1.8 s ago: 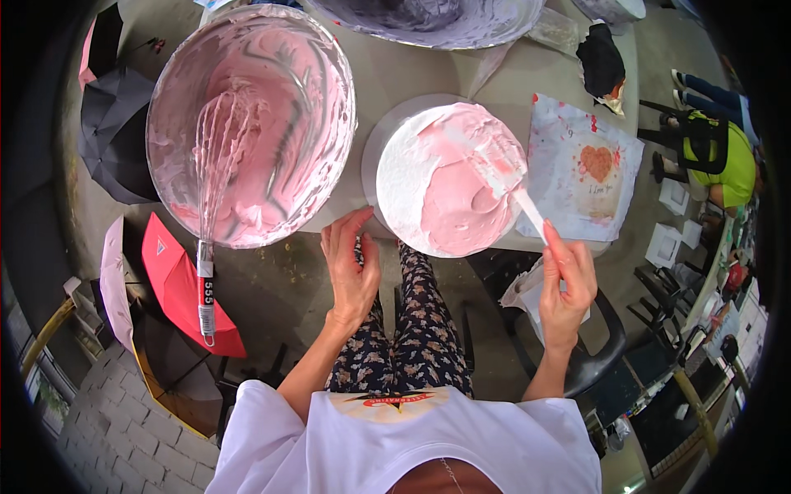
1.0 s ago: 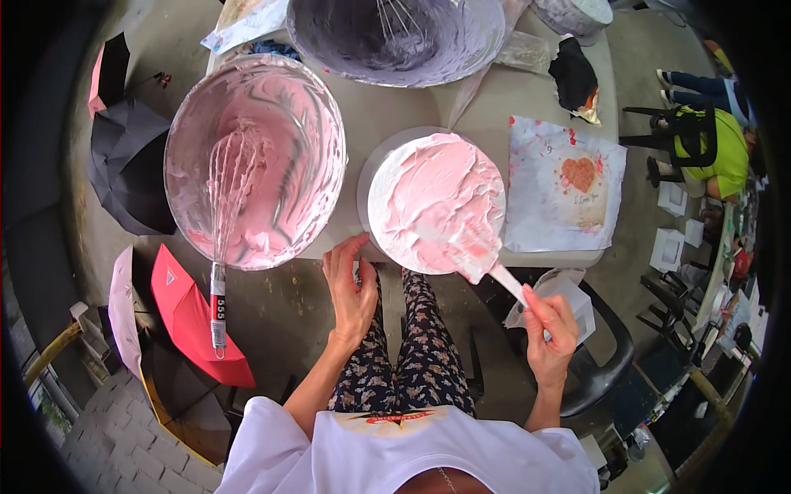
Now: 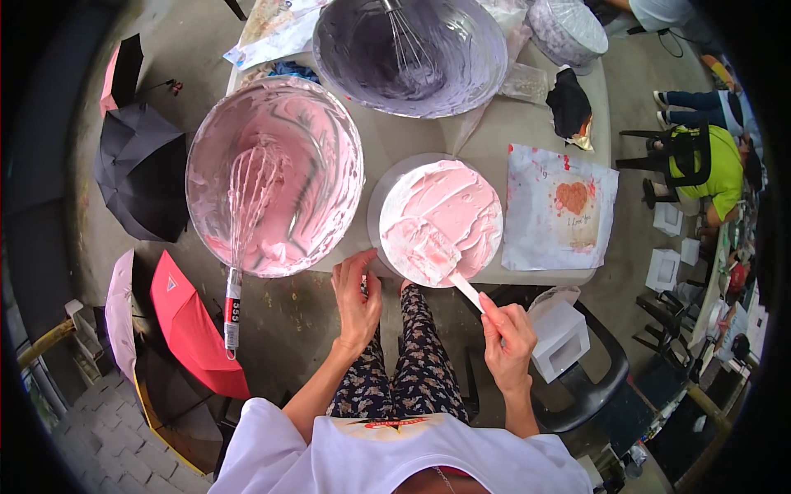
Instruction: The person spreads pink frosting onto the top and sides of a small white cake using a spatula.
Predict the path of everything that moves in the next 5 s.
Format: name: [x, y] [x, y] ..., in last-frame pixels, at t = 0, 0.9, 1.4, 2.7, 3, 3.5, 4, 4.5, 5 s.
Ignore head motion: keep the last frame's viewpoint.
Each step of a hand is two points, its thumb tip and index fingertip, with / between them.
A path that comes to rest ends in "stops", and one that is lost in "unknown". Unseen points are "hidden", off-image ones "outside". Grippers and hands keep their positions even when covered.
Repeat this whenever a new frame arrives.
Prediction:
white spatula with pink frosting: [454, 277] [465, 269] [476, 267] [489, 263] [526, 261] [487, 236] [468, 179] [522, 174] [534, 199]
right hand: [485, 316]/[485, 296] [511, 298]/[507, 281] [527, 295]/[521, 277] [542, 278]/[534, 261] [577, 275]/[570, 259] [541, 239]/[532, 225] [527, 186]/[514, 171] [564, 199]/[559, 180] [571, 231]/[570, 215]

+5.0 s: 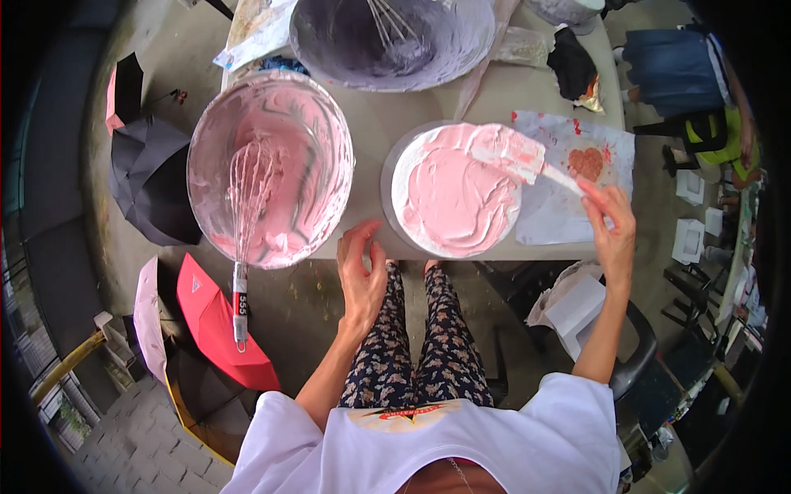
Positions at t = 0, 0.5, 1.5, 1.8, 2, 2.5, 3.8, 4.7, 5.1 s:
white spatula with pink frosting: [544, 169] [539, 215] [543, 202] [539, 210] [533, 205] [518, 165] [527, 277] [518, 187] [518, 216]
pink frosted cake on round board: [455, 190] [455, 190] [460, 192] [460, 192] [459, 189] [441, 191] [432, 194] stops
left hand: [372, 246]/[374, 228] [369, 222]/[372, 202] [367, 206]/[371, 188] [367, 206]/[370, 188] [368, 206]/[369, 188] [369, 241]/[364, 224] [366, 260]/[352, 235] [362, 268]/[343, 243] [370, 261]/[357, 238]
right hand: [587, 202]/[584, 184] [559, 253]/[551, 243] [542, 237]/[525, 234] [537, 245]/[521, 242] [535, 240]/[518, 237] [530, 209]/[513, 203] [551, 314]/[555, 296] [562, 235]/[562, 218] [553, 259]/[556, 237]

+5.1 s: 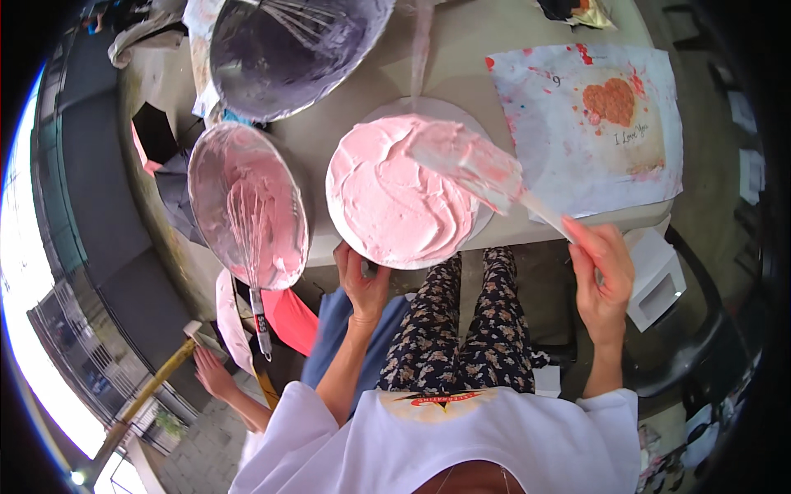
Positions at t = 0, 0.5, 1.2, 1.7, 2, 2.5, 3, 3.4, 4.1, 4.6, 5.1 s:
white spatula with pink frosting: [519, 195] [473, 249] [509, 149] [485, 194] [533, 164] [510, 228] [523, 190] [457, 163] [267, 162] [289, 233] [270, 190]
left hand: [386, 254]/[366, 236] [395, 251]/[376, 236] [390, 254]/[371, 238] [386, 269]/[360, 247] [381, 280]/[349, 259] [384, 279]/[349, 257] [392, 262]/[368, 241] [346, 290]/[339, 278] [240, 264]/[259, 255] [247, 253]/[258, 253] [246, 256]/[257, 256]
right hand: [573, 246]/[570, 220] [543, 287]/[523, 265] [590, 162]/[569, 140] [585, 236]/[569, 204] [594, 223]/[587, 185] [558, 278]/[552, 251] [582, 250]/[574, 226] [566, 261]/[538, 221] [294, 139]/[288, 137] [294, 221]/[292, 217] [281, 180]/[277, 174]

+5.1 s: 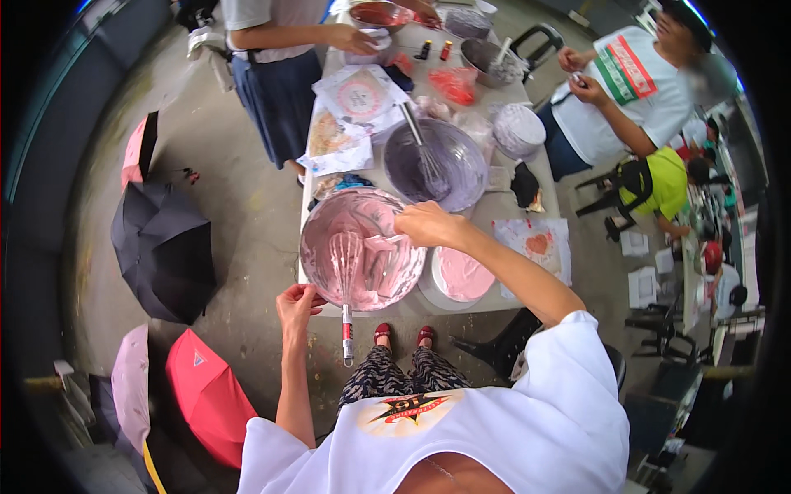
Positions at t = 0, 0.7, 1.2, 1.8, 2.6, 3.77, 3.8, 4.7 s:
white spatula with pink frosting: [395, 240] [401, 258] [473, 243] [497, 279] [494, 291] [508, 286] [501, 286] [489, 276]
left hand: [312, 285]/[316, 290] [307, 282]/[309, 285] [254, 299]/[250, 289] [429, 325]/[426, 314] [407, 303]/[403, 297] [409, 277]/[401, 270] [403, 276]/[397, 270] [397, 279]/[396, 280]
right hand: [414, 236]/[404, 233] [436, 246]/[425, 249] [514, 269]/[501, 260] [519, 301]/[514, 292] [525, 307]/[519, 296] [525, 312]/[526, 302] [522, 313]/[522, 303] [501, 309]/[495, 301]

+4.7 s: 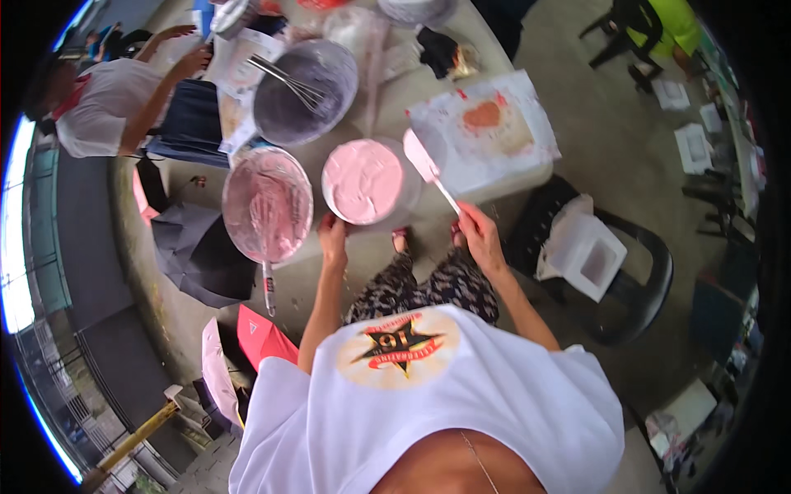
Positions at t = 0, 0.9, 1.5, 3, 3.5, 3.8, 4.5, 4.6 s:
white spatula with pink frosting: [436, 182] [430, 187] [429, 183] [433, 196] [453, 173] [436, 159] [421, 156] [416, 161]
left hand: [343, 214]/[346, 214] [340, 213]/[344, 212] [353, 233]/[356, 232] [371, 233]/[374, 231] [369, 231]/[372, 228] stops
right hand: [463, 220]/[456, 210] [455, 219]/[450, 210] [453, 217]/[448, 209] [471, 228]/[466, 217] [491, 209]/[484, 197] [471, 191]/[466, 180] [456, 182]/[452, 175] [452, 187]/[447, 179]

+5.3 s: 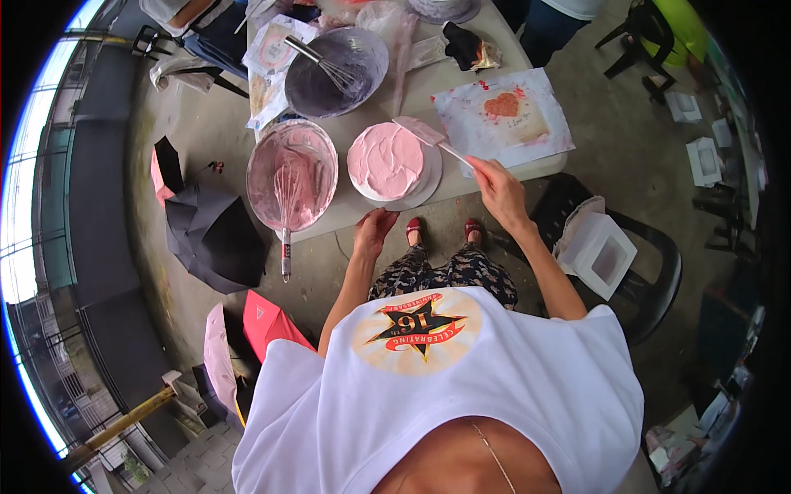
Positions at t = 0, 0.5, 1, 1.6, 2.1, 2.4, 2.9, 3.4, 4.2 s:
white spatula with pink frosting: [441, 144] [423, 163] [429, 197] [397, 172] [431, 182] [449, 163] [453, 146] [444, 150] [456, 182]
right hand: [479, 174]/[472, 161] [464, 185]/[453, 171] [478, 206]/[463, 194] [443, 183]/[430, 172] [480, 183]/[465, 175] [499, 167]/[485, 157] [480, 182]/[476, 170] [468, 186]/[461, 177] [493, 216]/[485, 202]

